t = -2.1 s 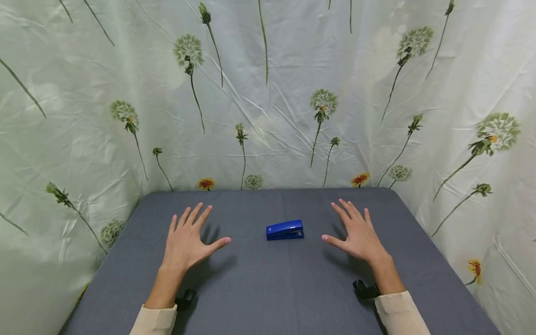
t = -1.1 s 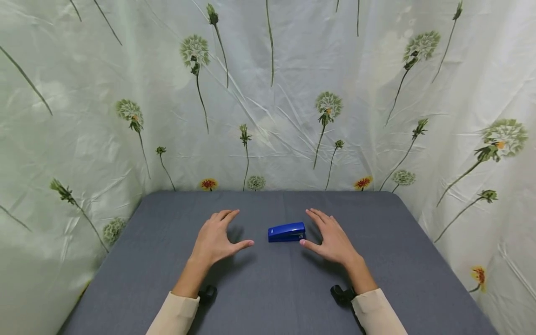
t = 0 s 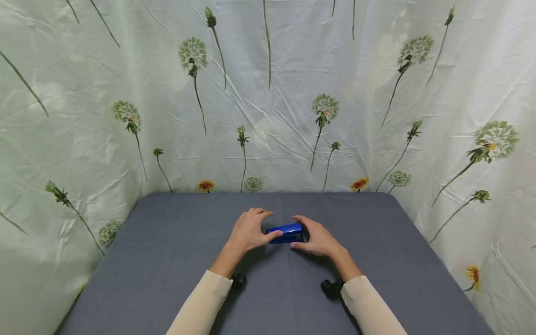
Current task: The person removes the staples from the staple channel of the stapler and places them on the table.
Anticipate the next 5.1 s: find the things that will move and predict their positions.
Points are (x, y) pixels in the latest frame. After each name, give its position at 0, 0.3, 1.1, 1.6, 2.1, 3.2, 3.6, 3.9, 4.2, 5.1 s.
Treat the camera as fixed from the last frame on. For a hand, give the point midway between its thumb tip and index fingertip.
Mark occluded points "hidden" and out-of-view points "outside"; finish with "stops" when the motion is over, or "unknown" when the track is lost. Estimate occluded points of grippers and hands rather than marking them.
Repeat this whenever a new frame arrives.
blue stapler: (286, 233) (286, 233) (289, 231) (289, 232) (287, 230) (280, 236) (277, 236) (274, 236) stops
left hand: (275, 225) (282, 228) (285, 232) (286, 232) (284, 229) (269, 225) (263, 229) (258, 231) (254, 232) (249, 232)

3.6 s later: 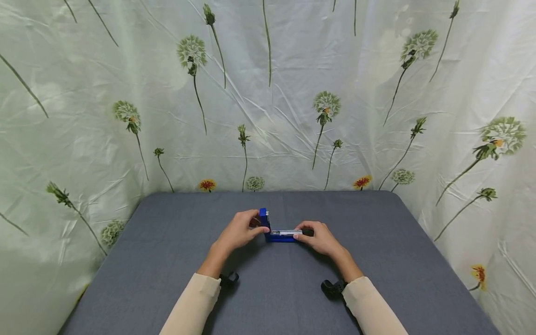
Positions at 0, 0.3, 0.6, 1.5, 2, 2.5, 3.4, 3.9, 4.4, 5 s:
left hand: (265, 228) (260, 230) (256, 232) (251, 232) (249, 234) (253, 227) (277, 235) stops

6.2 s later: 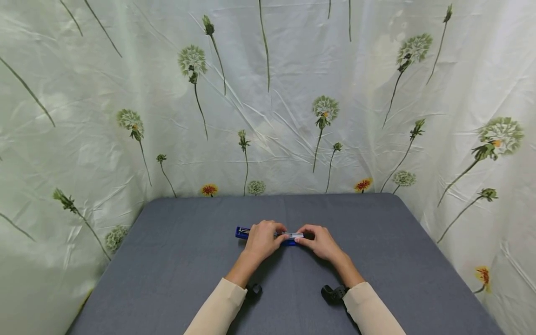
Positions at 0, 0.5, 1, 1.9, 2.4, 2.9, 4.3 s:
blue stapler: (286, 243) (286, 243) (284, 242) (278, 240) (274, 240) stops
silver strip of staples: (287, 234) (286, 235) (283, 234) (272, 228) (261, 222) (247, 223) (228, 231)
left hand: (285, 236) (284, 236) (280, 236) (268, 229) (256, 224) (240, 225) (221, 232)

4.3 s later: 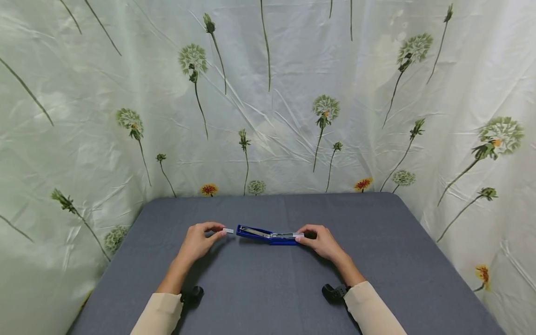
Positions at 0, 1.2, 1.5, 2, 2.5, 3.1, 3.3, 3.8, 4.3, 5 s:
blue stapler: (274, 239) (274, 239) (273, 239) (274, 239) (275, 239) (275, 239) (275, 239) (275, 240) (277, 239) (285, 241)
left hand: (222, 232) (222, 240) (222, 241) (221, 241) (219, 241) (225, 230) (228, 227) (243, 223) (265, 222) (288, 234)

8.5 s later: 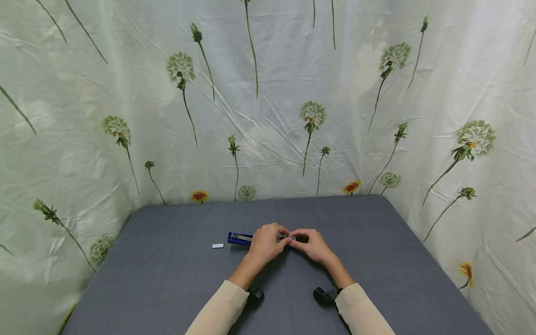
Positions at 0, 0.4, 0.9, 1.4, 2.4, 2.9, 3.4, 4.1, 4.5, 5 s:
blue stapler: (277, 240) (278, 240) (278, 240) (281, 244) (269, 244) stops
silver strip of staples: (291, 238) (291, 238) (290, 237) (286, 236) (264, 229) (242, 226) (221, 227) (205, 234) (200, 238) (201, 243)
left hand: (288, 239) (288, 239) (287, 240) (283, 239) (257, 232) (235, 229) (213, 230) (196, 236) (191, 241) (193, 245)

